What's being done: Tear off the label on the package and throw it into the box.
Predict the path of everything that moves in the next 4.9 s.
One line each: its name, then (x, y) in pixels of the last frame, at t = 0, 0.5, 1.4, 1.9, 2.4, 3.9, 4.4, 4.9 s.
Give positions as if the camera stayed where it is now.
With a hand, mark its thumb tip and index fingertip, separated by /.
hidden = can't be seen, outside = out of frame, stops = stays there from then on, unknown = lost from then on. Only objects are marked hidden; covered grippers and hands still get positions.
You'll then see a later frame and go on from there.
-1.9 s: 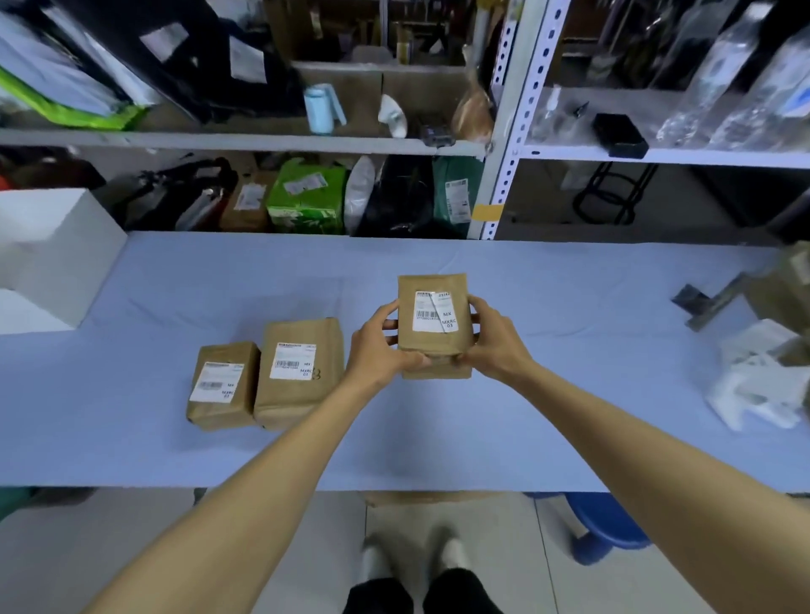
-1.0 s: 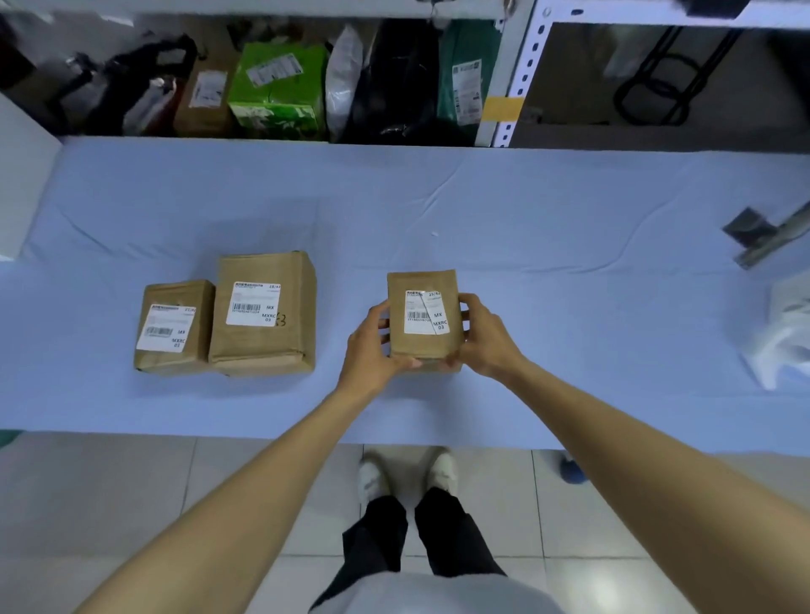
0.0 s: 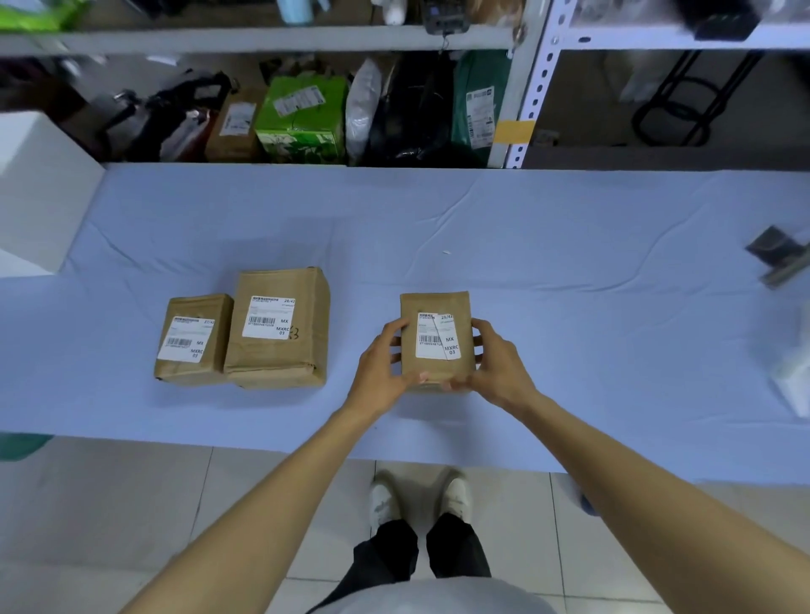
left hand: (430, 372)/(410, 318) (428, 375)/(415, 314) (426, 373)/(420, 313) (425, 375)/(422, 315) (427, 376)/(427, 319) (430, 315)/(425, 315) (422, 331)/(422, 312) (427, 374)/(415, 327)
right hand: (445, 388)/(461, 324) (446, 392)/(461, 324) (452, 389)/(471, 309) stops

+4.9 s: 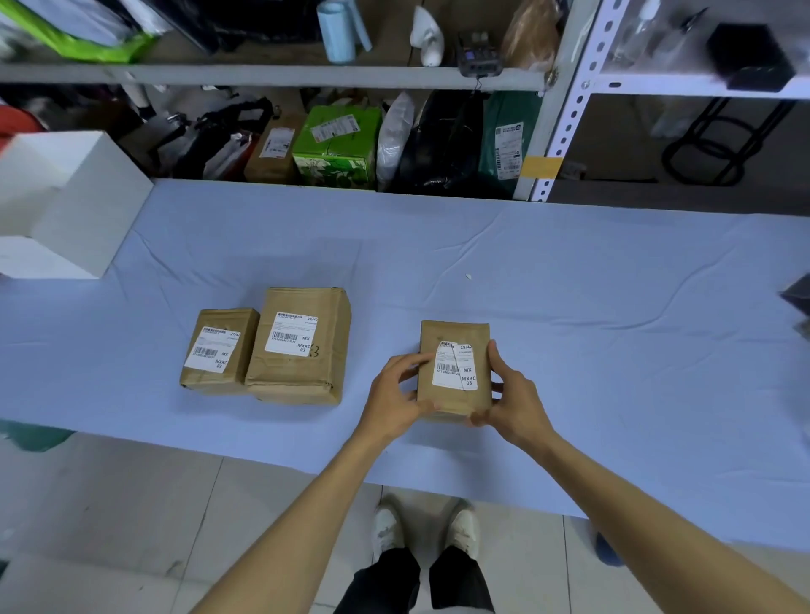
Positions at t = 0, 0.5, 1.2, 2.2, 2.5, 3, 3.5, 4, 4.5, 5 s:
left hand: (442, 403)/(433, 355) (441, 352)/(436, 339) (442, 343)/(440, 346) (447, 347)/(447, 348) stops

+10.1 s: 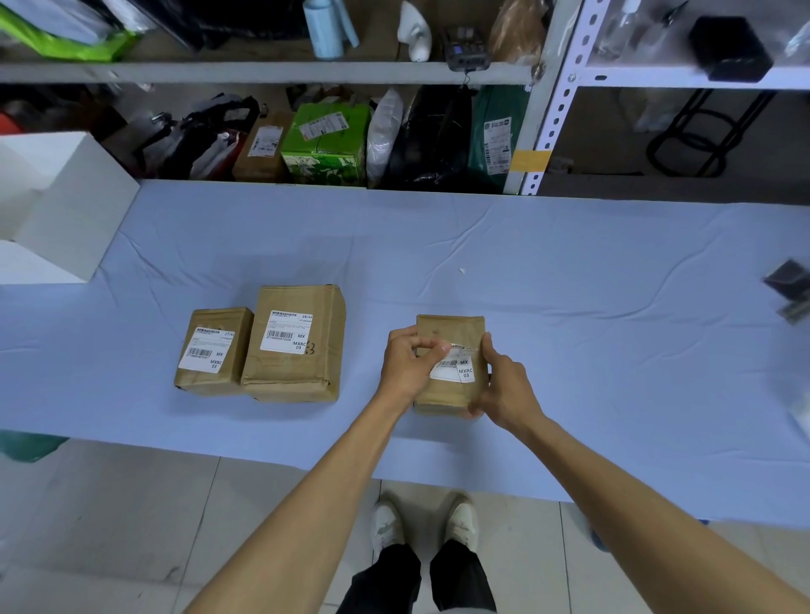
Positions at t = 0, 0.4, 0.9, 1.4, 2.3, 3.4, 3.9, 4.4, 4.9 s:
small brown cardboard package: (451, 363) (451, 364) (450, 364) (450, 365) (450, 363) (449, 364) (452, 373) (452, 381) (452, 386)
white barcode shipping label: (453, 365) (453, 365) (453, 364) (454, 364) (455, 363) (455, 362) (431, 323) (403, 303) (403, 309)
left hand: (447, 344)/(444, 346) (447, 344)/(445, 346) (446, 345)/(442, 348) (452, 343)/(447, 342) (454, 340)/(448, 344) (446, 343)/(442, 348) (426, 363)/(416, 318) (432, 373)/(397, 309) (444, 389)/(397, 317)
right hand: (467, 412)/(487, 332) (467, 412)/(484, 332) (467, 414)/(485, 333) (468, 413)/(488, 332) (465, 416)/(484, 334) (466, 417)/(485, 333) (444, 397)/(505, 320) (452, 383)/(477, 336) (438, 390)/(480, 348)

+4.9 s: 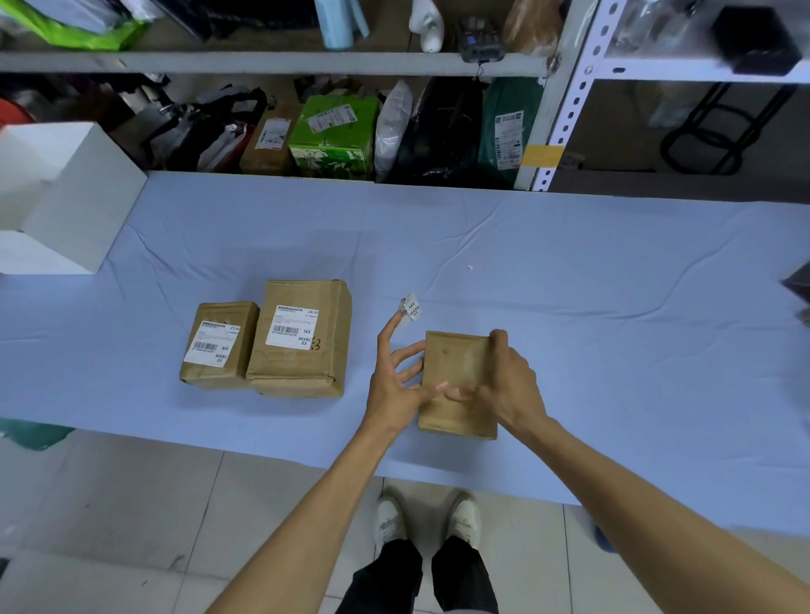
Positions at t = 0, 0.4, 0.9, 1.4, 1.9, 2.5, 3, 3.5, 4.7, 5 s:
white barcode shipping label: (410, 306) (411, 307) (407, 306) (404, 301) (398, 298) (404, 302) (426, 326) (441, 321) (439, 313) (424, 311)
left hand: (451, 388)/(404, 314) (449, 391)/(406, 315) (439, 392)/(401, 315) (439, 381)/(398, 310) (441, 379)/(393, 308) (416, 354)/(400, 300) (410, 308)/(406, 309) (435, 310)/(426, 310) (444, 317)/(442, 310) (429, 308)/(425, 297)
right hand: (444, 388)/(488, 347) (443, 385)/(490, 335) (451, 360)/(487, 342) (473, 338)/(493, 335) (491, 343)/(491, 344) (482, 342)/(499, 323) (440, 346)/(438, 321) (448, 332)/(442, 325) (444, 307)/(447, 303) (433, 305)/(426, 303)

